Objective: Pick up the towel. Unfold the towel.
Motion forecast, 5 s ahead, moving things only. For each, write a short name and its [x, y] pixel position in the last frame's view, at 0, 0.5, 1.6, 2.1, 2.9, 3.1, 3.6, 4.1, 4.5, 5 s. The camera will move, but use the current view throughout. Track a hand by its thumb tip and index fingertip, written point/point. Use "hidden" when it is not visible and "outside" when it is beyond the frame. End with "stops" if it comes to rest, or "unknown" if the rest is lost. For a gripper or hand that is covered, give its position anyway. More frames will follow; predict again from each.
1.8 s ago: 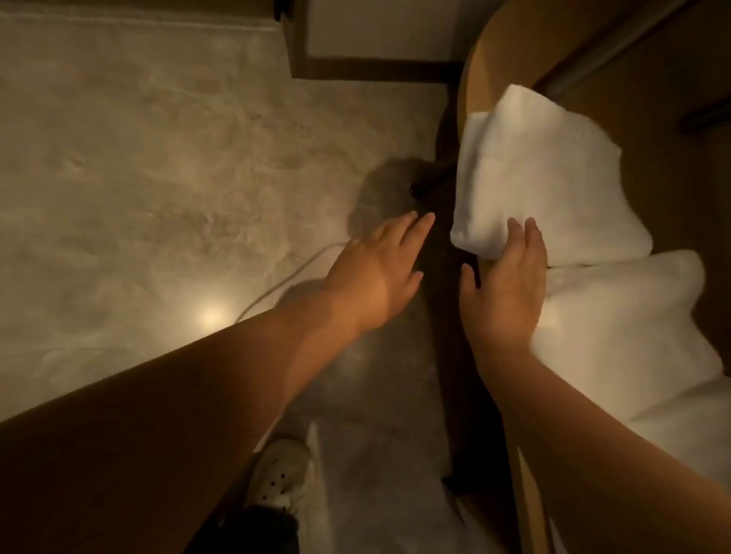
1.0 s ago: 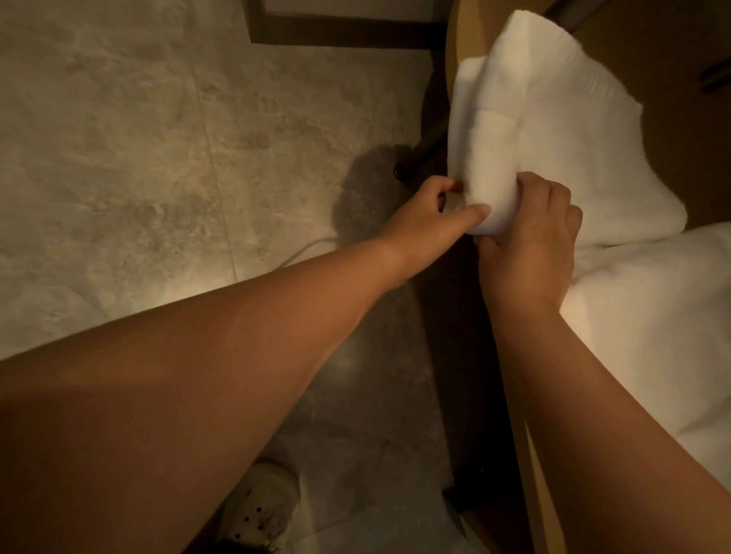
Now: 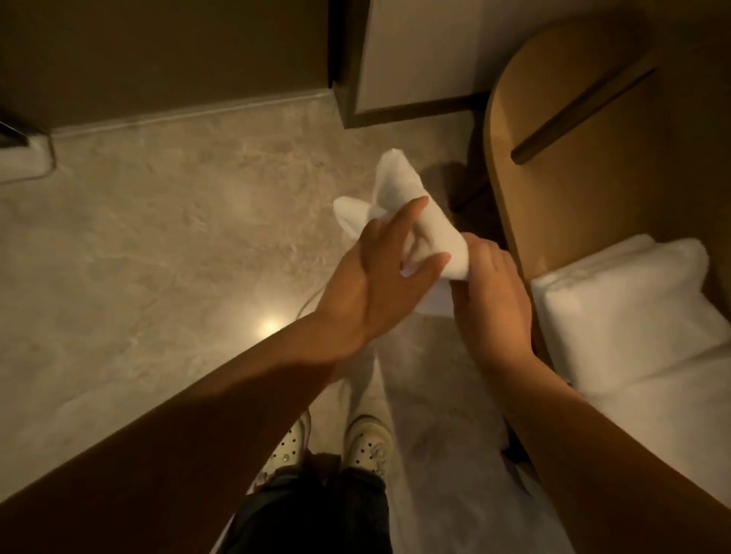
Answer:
right hand: [438, 276]/[450, 239] [517, 300]/[475, 183] unknown

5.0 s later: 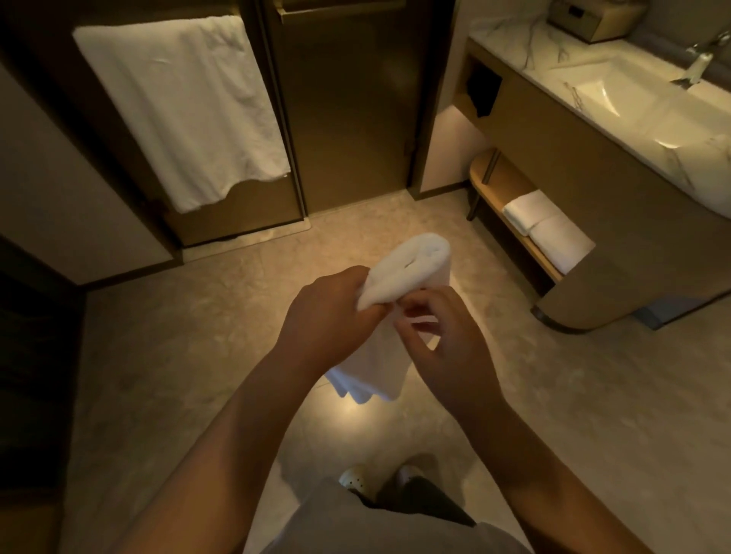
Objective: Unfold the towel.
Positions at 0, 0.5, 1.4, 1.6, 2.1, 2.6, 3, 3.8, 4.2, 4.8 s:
white hand towel: [388, 314] [411, 292] [436, 294] [453, 324] [444, 300] [456, 307] [511, 344] [477, 327] [471, 331] [478, 321]
left hand: [387, 296]/[379, 280] [390, 280]/[417, 263] [408, 277]/[422, 233] [395, 264]/[417, 230] [323, 267]/[324, 237] [340, 274]/[345, 241] [472, 294]/[461, 275] [467, 284]/[441, 258] [452, 263]/[457, 267] [453, 245]/[452, 240]
right hand: [397, 316]/[400, 303] [409, 311]/[412, 258] [457, 279]/[441, 240] [487, 267]/[481, 249] [554, 238]/[549, 221] [539, 237]/[535, 216] [481, 253]/[475, 243] [466, 260]/[455, 235] [459, 261]/[451, 225] [484, 243]/[474, 229]

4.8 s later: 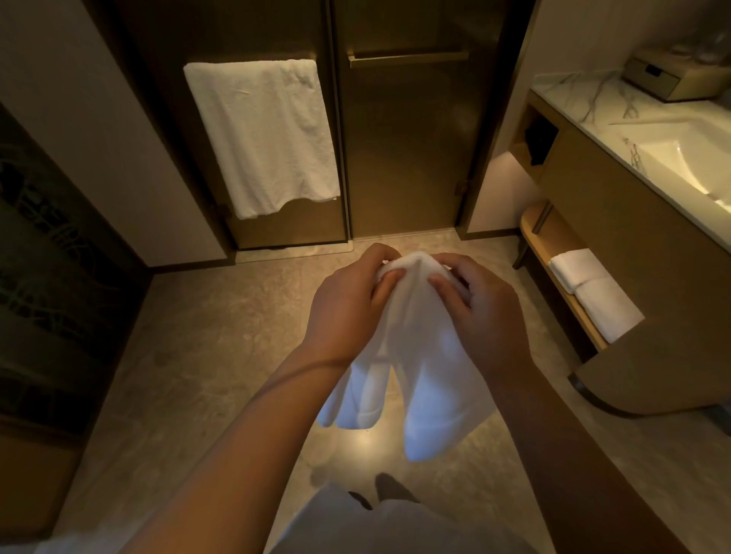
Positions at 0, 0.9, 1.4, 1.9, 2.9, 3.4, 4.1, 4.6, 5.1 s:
white hand towel: [413, 348] [438, 328] [433, 324] [406, 364] [373, 336] [396, 370] [342, 325] [289, 325] [260, 322]
left hand: [399, 269]/[399, 264] [359, 302]/[360, 300] [365, 278]/[353, 262] [396, 292]/[396, 277] [338, 264]/[338, 246] [391, 308]/[397, 284] [329, 273]/[334, 261] [274, 256]/[279, 249] [255, 263]/[261, 257]
right hand: [432, 272]/[429, 258] [484, 239]/[478, 231] [478, 262]/[476, 252] [410, 281]/[407, 276] [441, 304]/[435, 301] [404, 299]/[405, 298] [400, 295]/[399, 271] [319, 298]/[323, 279] [279, 248]/[276, 252]

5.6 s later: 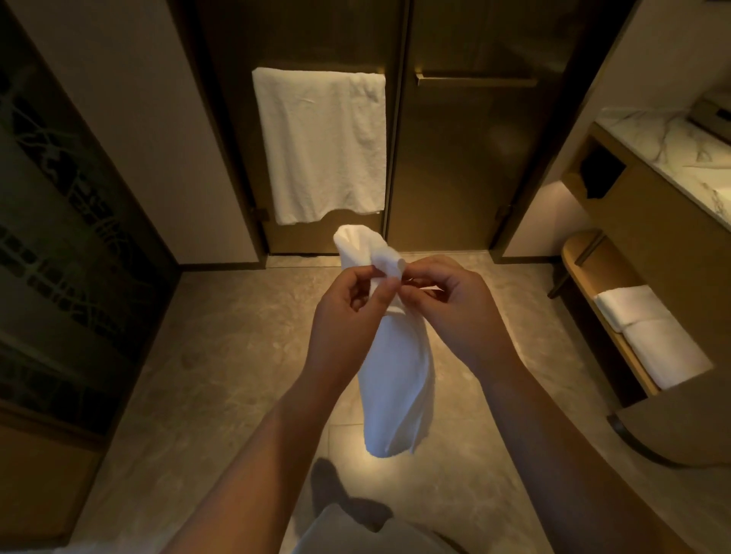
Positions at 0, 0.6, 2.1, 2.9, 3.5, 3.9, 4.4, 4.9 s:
white hand towel: [394, 348] [395, 360] [392, 396] [394, 392] [405, 375] [426, 356] [402, 410] [394, 407]
left hand: [396, 275]/[391, 271] [398, 263]/[409, 272] [407, 302]/[406, 307] [418, 282]/[422, 281] [400, 305]/[400, 316] [386, 303]/[392, 314] [417, 289]/[427, 290] [417, 313]/[410, 309]
right hand: [397, 284]/[389, 266] [405, 274]/[405, 264] [419, 288]/[417, 276] [420, 302]/[420, 265] [438, 290]/[431, 284] [490, 269]/[486, 251] [428, 327]/[436, 282] [424, 326]/[418, 312]

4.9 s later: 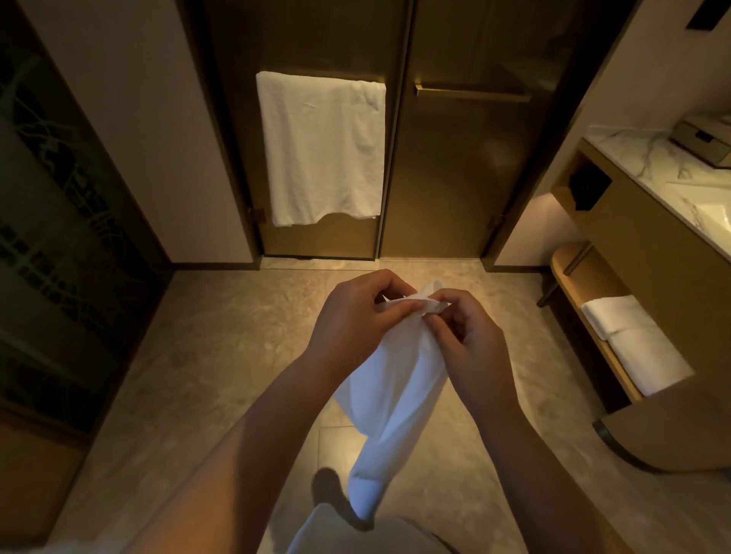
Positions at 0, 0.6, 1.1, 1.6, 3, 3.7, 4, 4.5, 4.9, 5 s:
white hand towel: [397, 388] [436, 362] [415, 360] [393, 401] [388, 369] [404, 431] [393, 423] [371, 375] [362, 384] [359, 390]
left hand: [422, 299]/[414, 296] [369, 309]/[371, 313] [392, 277]/[390, 274] [414, 309]/[424, 287] [385, 274]/[392, 271] [420, 331]/[424, 329] [413, 318]/[425, 317] [367, 288]/[379, 284] [360, 286]/[367, 283] [361, 289]/[367, 285]
right hand: [427, 313]/[422, 299] [483, 278]/[482, 266] [471, 286]/[481, 273] [422, 308]/[426, 301] [452, 332]/[445, 328] [421, 325]/[416, 322] [429, 336]/[434, 324] [458, 362]/[461, 360] [485, 354]/[486, 351] [482, 346]/[481, 343]

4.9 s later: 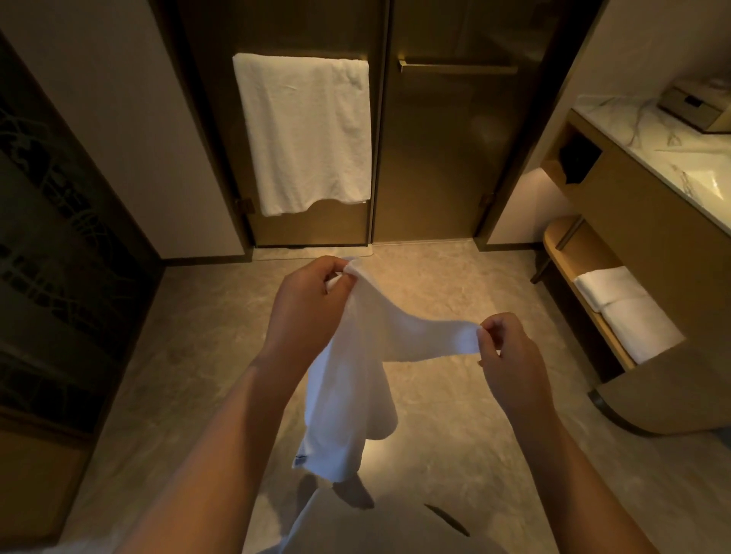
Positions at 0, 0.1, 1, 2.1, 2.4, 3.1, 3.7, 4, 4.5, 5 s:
white hand towel: [356, 368] [354, 374] [399, 356] [540, 344] [571, 324] [546, 258] [518, 182] [511, 184] [542, 170] [533, 152]
left hand: [348, 269]/[356, 266] [350, 272]/[356, 268] [346, 293]/[352, 283] [502, 285]/[499, 280] [521, 276]/[521, 271] [510, 202]/[512, 203] [477, 164]/[479, 164] [477, 154]/[479, 153] [503, 138]/[501, 139] [491, 146]/[492, 146]
right hand: [479, 330]/[479, 328] [475, 324]/[474, 320] [499, 310]/[490, 301] [602, 292]/[594, 294] [624, 283]/[618, 282] [614, 214]/[610, 212] [574, 170]/[573, 173] [565, 162]/[564, 165] [576, 139]/[574, 141] [565, 143]/[564, 145]

